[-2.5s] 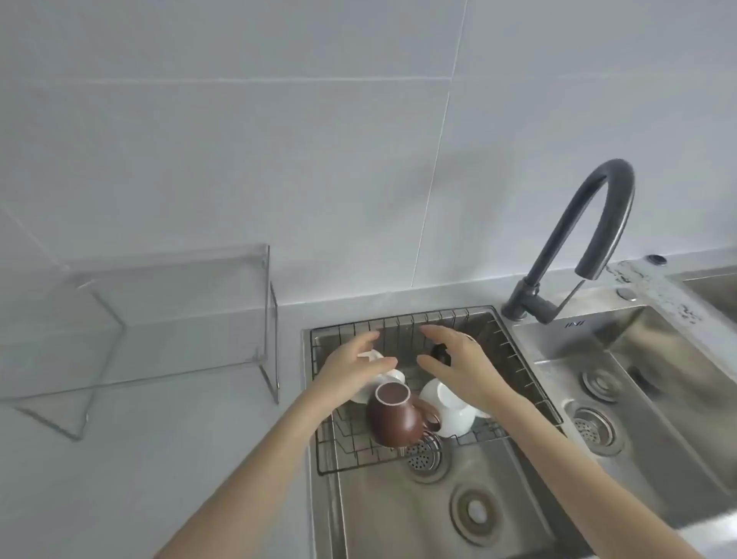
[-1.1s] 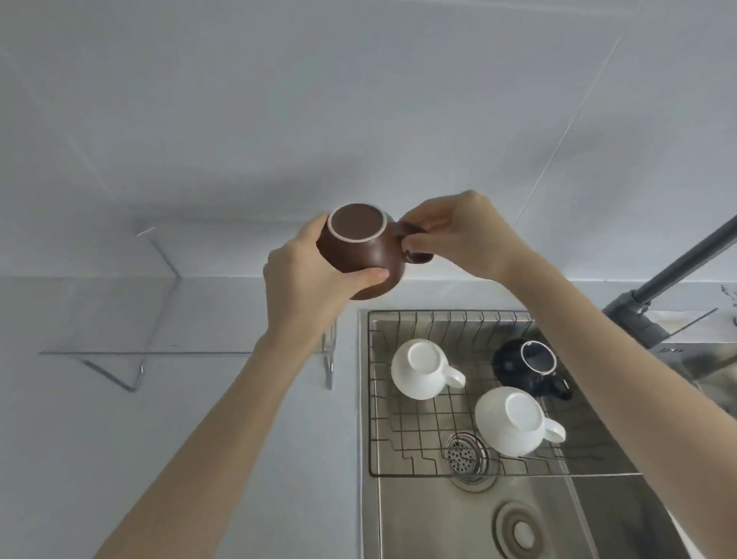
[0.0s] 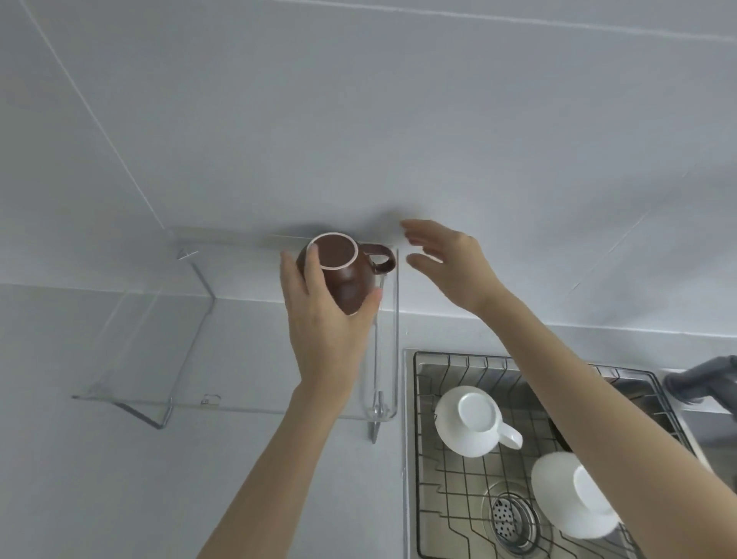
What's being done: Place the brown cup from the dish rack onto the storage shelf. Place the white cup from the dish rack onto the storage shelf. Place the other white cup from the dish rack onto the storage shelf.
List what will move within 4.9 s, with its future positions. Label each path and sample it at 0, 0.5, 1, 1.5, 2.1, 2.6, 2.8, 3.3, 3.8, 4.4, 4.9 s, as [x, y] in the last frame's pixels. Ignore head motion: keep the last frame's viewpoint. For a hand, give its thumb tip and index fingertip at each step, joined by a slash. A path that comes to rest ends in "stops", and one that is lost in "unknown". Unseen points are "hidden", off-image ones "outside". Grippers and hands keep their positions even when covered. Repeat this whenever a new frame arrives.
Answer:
white cup: [469, 421] [477, 415] [478, 414] [424, 323] [332, 348] [336, 360] stops
white cup: [572, 494] [572, 494] [572, 494] [572, 494] [572, 494] [572, 494] [572, 494] [583, 496] [578, 483] [368, 322] [211, 288]
left hand: [381, 288]/[319, 244] [524, 438]/[488, 383] [511, 447]/[469, 382] [463, 371]/[421, 282] [349, 402]/[317, 316] [395, 380]/[354, 284] [549, 449]/[523, 361] [611, 555]/[567, 461] [611, 532]/[570, 447] [409, 402]/[352, 298] [203, 322]/[161, 257]
right hand: [412, 258]/[401, 227] [522, 426]/[510, 406] [516, 433]/[513, 424] [484, 359]/[480, 347] [362, 377]/[365, 368] [485, 358]/[465, 343] [574, 396]/[556, 383] [635, 522]/[623, 497] [628, 500]/[617, 485] [434, 329]/[422, 304] [231, 274]/[222, 261]

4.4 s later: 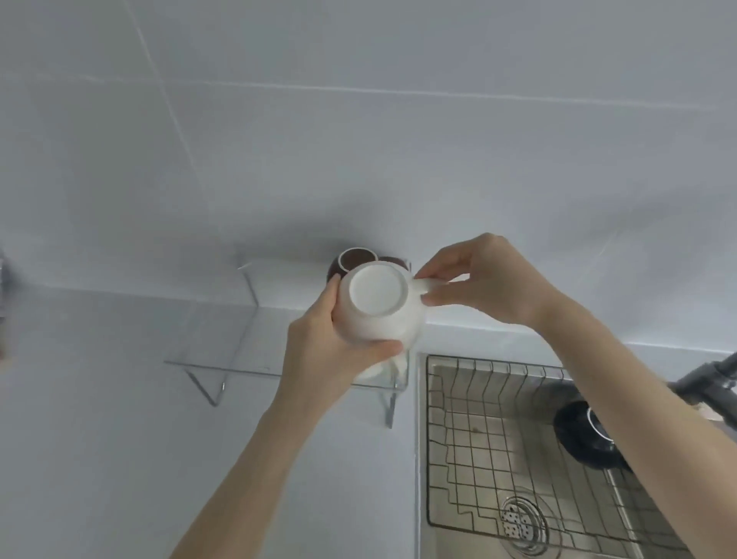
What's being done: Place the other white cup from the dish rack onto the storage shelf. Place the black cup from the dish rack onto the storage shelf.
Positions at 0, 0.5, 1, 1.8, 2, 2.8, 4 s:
white cup: [379, 305] [251, 285] [252, 273] stops
black cup: [587, 433] [587, 433] [587, 433] [587, 433] [587, 433] [592, 426] [544, 369]
left hand: [406, 352]/[367, 281] [256, 307]/[227, 260] [255, 287]/[225, 254] [309, 265]/[269, 213] [415, 292]/[387, 233] [605, 448]/[582, 402] [567, 403]/[546, 345]
right hand: [424, 302]/[416, 284] [277, 273]/[271, 263] [277, 263]/[268, 255] [331, 234]/[323, 204] [436, 247]/[427, 217] [634, 453]/[632, 428] [602, 387]/[588, 368]

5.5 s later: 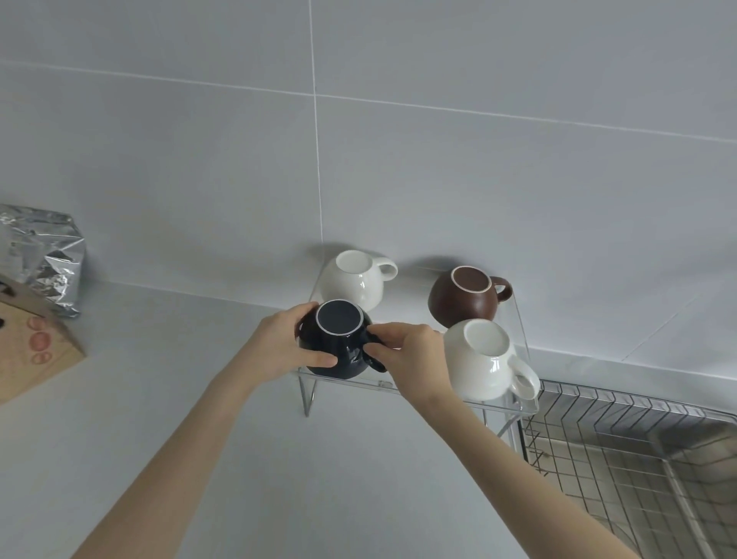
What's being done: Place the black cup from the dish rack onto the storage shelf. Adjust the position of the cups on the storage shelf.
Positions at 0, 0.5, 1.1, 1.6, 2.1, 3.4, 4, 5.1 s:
left hand: [341, 368]/[326, 307] [313, 313]/[329, 327] [307, 324]/[328, 323] [318, 255]/[331, 266] [319, 247]/[333, 263] [433, 267]/[439, 283] [431, 266]/[442, 278] [442, 326]/[450, 346]
right hand: [371, 346]/[364, 339] [411, 357]/[395, 344] [410, 335]/[396, 333] [421, 250]/[406, 253] [411, 264]/[401, 266] [536, 280]/[510, 280] [541, 298]/[515, 292] [565, 379]/[540, 362]

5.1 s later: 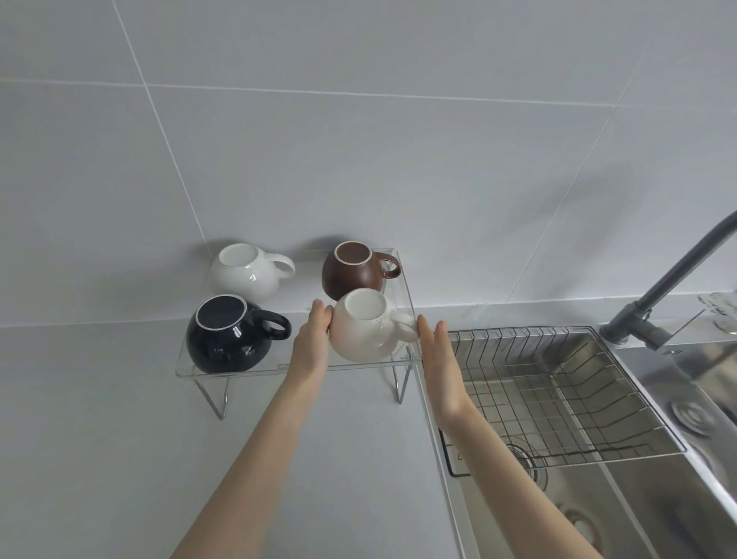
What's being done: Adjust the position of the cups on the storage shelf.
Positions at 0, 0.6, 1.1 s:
right hand: [432, 323]/[419, 315] [434, 308]/[413, 303] [434, 309]/[415, 302]

